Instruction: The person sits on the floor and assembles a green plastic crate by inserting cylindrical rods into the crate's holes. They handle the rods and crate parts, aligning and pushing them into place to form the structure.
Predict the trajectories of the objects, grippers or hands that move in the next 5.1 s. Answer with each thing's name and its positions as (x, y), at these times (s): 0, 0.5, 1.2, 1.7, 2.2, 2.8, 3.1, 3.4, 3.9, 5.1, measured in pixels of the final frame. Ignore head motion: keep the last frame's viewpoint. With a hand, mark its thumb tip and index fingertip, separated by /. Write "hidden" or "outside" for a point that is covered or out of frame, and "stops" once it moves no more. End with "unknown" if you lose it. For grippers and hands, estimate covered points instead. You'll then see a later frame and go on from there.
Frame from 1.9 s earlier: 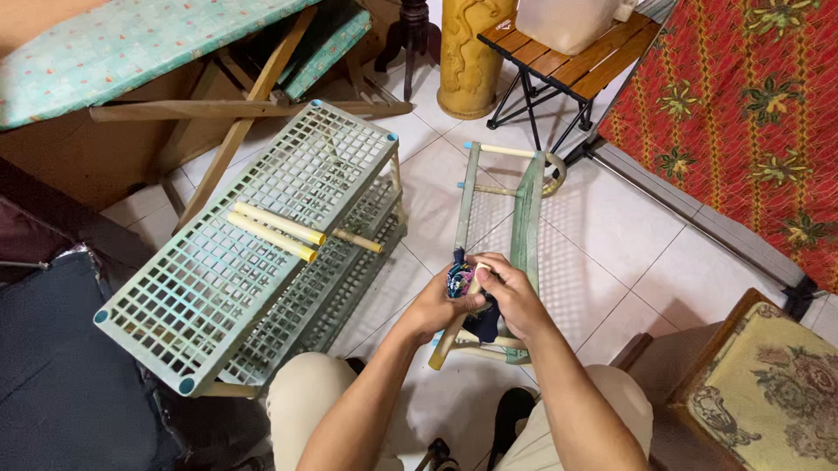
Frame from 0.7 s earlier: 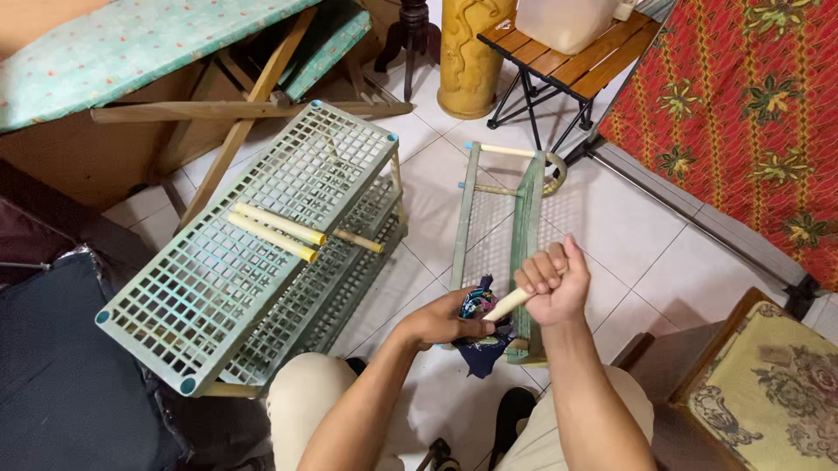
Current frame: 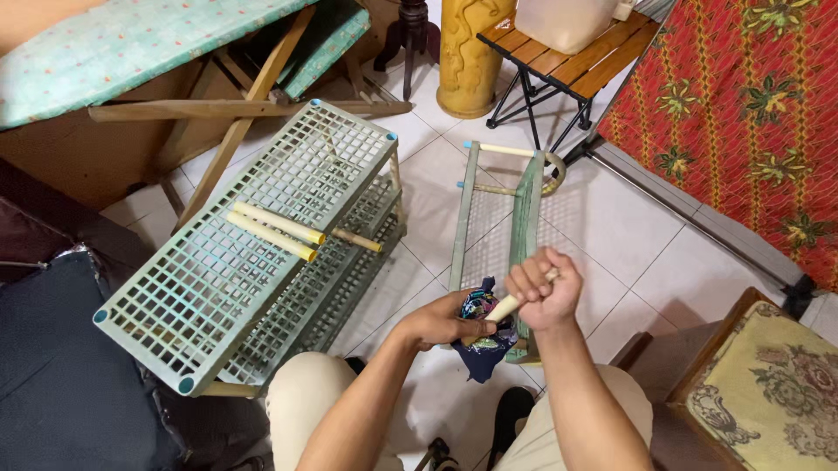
navy floral cloth: (483, 332) (477, 321) (402, 240) (416, 239) (421, 248) (430, 248) (433, 249) (434, 249) (463, 277) (480, 319)
cream rod with yellow tip: (519, 297) (523, 289) (443, 265) (428, 273) (427, 281) (435, 274) (435, 274) (434, 269) (477, 278) (490, 293)
left hand: (496, 331)/(496, 318) (489, 312)/(492, 298) (396, 235)/(389, 225) (399, 238)/(400, 222) (379, 247)/(402, 230) (433, 250)/(426, 245) (442, 255)/(427, 238) (440, 255)/(422, 238) (477, 293)/(465, 257) (481, 306)/(487, 297)
right hand: (552, 248)/(551, 272) (566, 250)/(556, 252) (463, 293)/(463, 284) (441, 298)/(435, 316) (459, 299)/(445, 328) (440, 304)/(454, 304) (439, 305)/(456, 308) (441, 317)/(451, 299) (477, 271)/(482, 265) (523, 254)/(508, 249)

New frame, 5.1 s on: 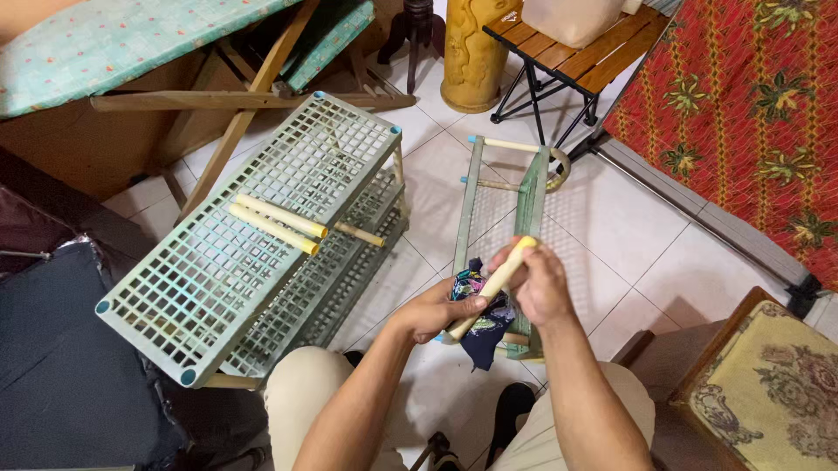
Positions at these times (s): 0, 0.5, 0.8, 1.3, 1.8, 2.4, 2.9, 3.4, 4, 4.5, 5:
navy floral cloth: (482, 314) (472, 312) (442, 267) (412, 240) (423, 242) (441, 249) (444, 251) (465, 275) (471, 302) (475, 309) (458, 314)
cream rod with yellow tip: (492, 288) (517, 282) (480, 261) (424, 273) (426, 271) (435, 264) (441, 264) (483, 271) (466, 302) (474, 298) (479, 285)
left hand: (483, 301)/(489, 292) (481, 307)/(481, 292) (438, 251)/(436, 243) (398, 237)/(399, 223) (406, 239)/(408, 224) (428, 247)/(426, 234) (446, 254)/(432, 235) (483, 292)/(465, 257) (483, 303)/(478, 272) (479, 303)/(479, 289) (466, 315)/(466, 292)
right hand: (526, 249)/(511, 244) (575, 232)/(563, 262) (554, 246)/(524, 255) (434, 307)/(445, 304) (443, 297)/(436, 318) (454, 290)/(446, 308) (441, 302)/(448, 299) (481, 264)/(484, 259) (490, 267)/(481, 258) (505, 259)/(494, 239) (513, 252)/(505, 239)

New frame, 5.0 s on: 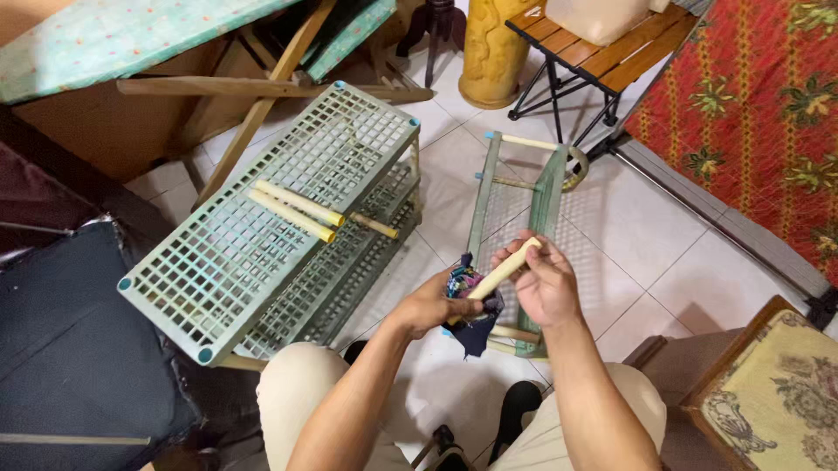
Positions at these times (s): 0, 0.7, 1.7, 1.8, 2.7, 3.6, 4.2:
navy floral cloth: (471, 307) (372, 266) (308, 263) (299, 264) (288, 262) (336, 255) (448, 229)
cream rod with yellow tip: (496, 279) (464, 214) (318, 198) stops
cream rod with yellow tip: (373, 225) (373, 225) (373, 225) (373, 225) (373, 225) (390, 240) (471, 239)
left hand: (480, 309)/(481, 286) (365, 258)/(361, 242) (293, 258)/(295, 242) (282, 259)/(281, 242) (271, 260)/(268, 243) (324, 249)/(322, 235) (432, 220)/(440, 210)
right hand: (530, 248)/(522, 235) (501, 241)/(506, 237) (350, 213)/(355, 205) (349, 215)/(353, 207) (389, 205)/(394, 202) (417, 251)/(412, 252) (499, 286)/(486, 275)

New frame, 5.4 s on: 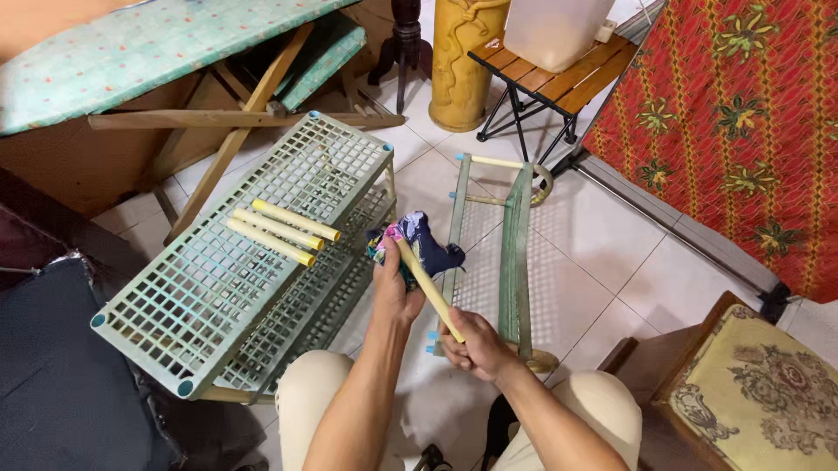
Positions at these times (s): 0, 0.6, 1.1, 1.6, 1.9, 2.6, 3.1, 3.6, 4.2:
navy floral cloth: (416, 247) (416, 251) (424, 256) (422, 251) (434, 256) (449, 282) (457, 295) stops
cream rod with yellow tip: (431, 290) (435, 291) (434, 291) (434, 285) (437, 286) (442, 315) (446, 313) stops
left hand: (386, 238)/(403, 233) (398, 246)/(399, 241) (380, 247)/(417, 238) (408, 247)/(415, 243) (439, 262)/(424, 243) (466, 296)/(451, 267) (468, 301)/(461, 271) (466, 299)/(461, 271) (472, 308)/(464, 271)
right hand: (456, 309)/(447, 334) (441, 316)/(455, 317) (465, 305)/(454, 334) (442, 315)/(451, 315) (437, 319)/(452, 316) (455, 270)/(457, 265) (471, 267)/(465, 255) (469, 278)/(460, 263) (460, 265)/(449, 258)

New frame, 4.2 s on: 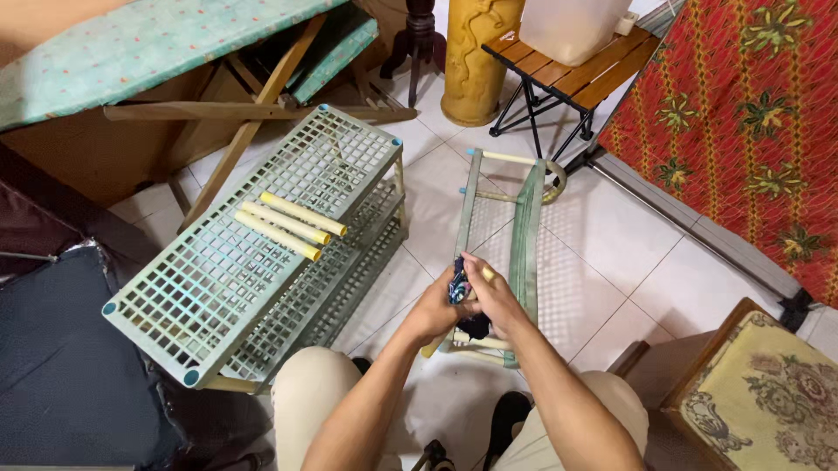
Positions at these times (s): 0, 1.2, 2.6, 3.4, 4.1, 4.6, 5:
navy floral cloth: (465, 296) (472, 309) (471, 307) (432, 249) (438, 253) (434, 251) (453, 262)
cream rod with yellow tip: (458, 313) (468, 299) (525, 276) (443, 279) (443, 285) (441, 282) (453, 283)
left hand: (480, 309)/(474, 271) (480, 304)/(479, 287) (475, 298)/(479, 287) (417, 248)/(420, 234) (410, 247)/(426, 240) (414, 246)/(423, 237) (456, 266)/(447, 248)
right hand: (470, 266)/(459, 258) (500, 260)/(491, 244) (599, 234)/(576, 256) (450, 318)/(458, 318) (470, 306)/(456, 333) (451, 314)/(455, 322) (446, 316)/(462, 316)

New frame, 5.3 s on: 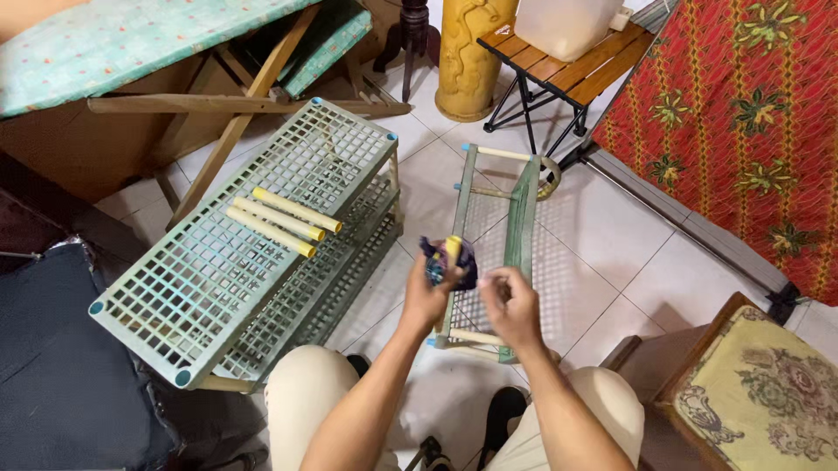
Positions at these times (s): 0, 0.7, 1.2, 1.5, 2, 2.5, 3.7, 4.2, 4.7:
navy floral cloth: (449, 263) (472, 294) (474, 297) (482, 312) (481, 317) (479, 315) (442, 252) (437, 250) (426, 246)
cream rod with yellow tip: (449, 268) (464, 308) (468, 302) (495, 284) (481, 296) (491, 288) (445, 278) (442, 283) (434, 277)
left hand: (460, 269)/(446, 243) (485, 304)/(478, 276) (483, 300)/(478, 275) (482, 299)/(481, 299) (480, 297)/(486, 296) (482, 295)/(488, 296) (420, 247)/(431, 237) (407, 244)/(424, 235) (400, 243)/(412, 234)
right hand: (482, 282)/(485, 279) (486, 273)/(482, 263) (482, 258)/(472, 251) (526, 238)/(506, 224) (513, 254)/(497, 228) (521, 247)/(509, 230) (455, 305)/(447, 320) (470, 302)/(456, 326) (454, 306)/(448, 319)

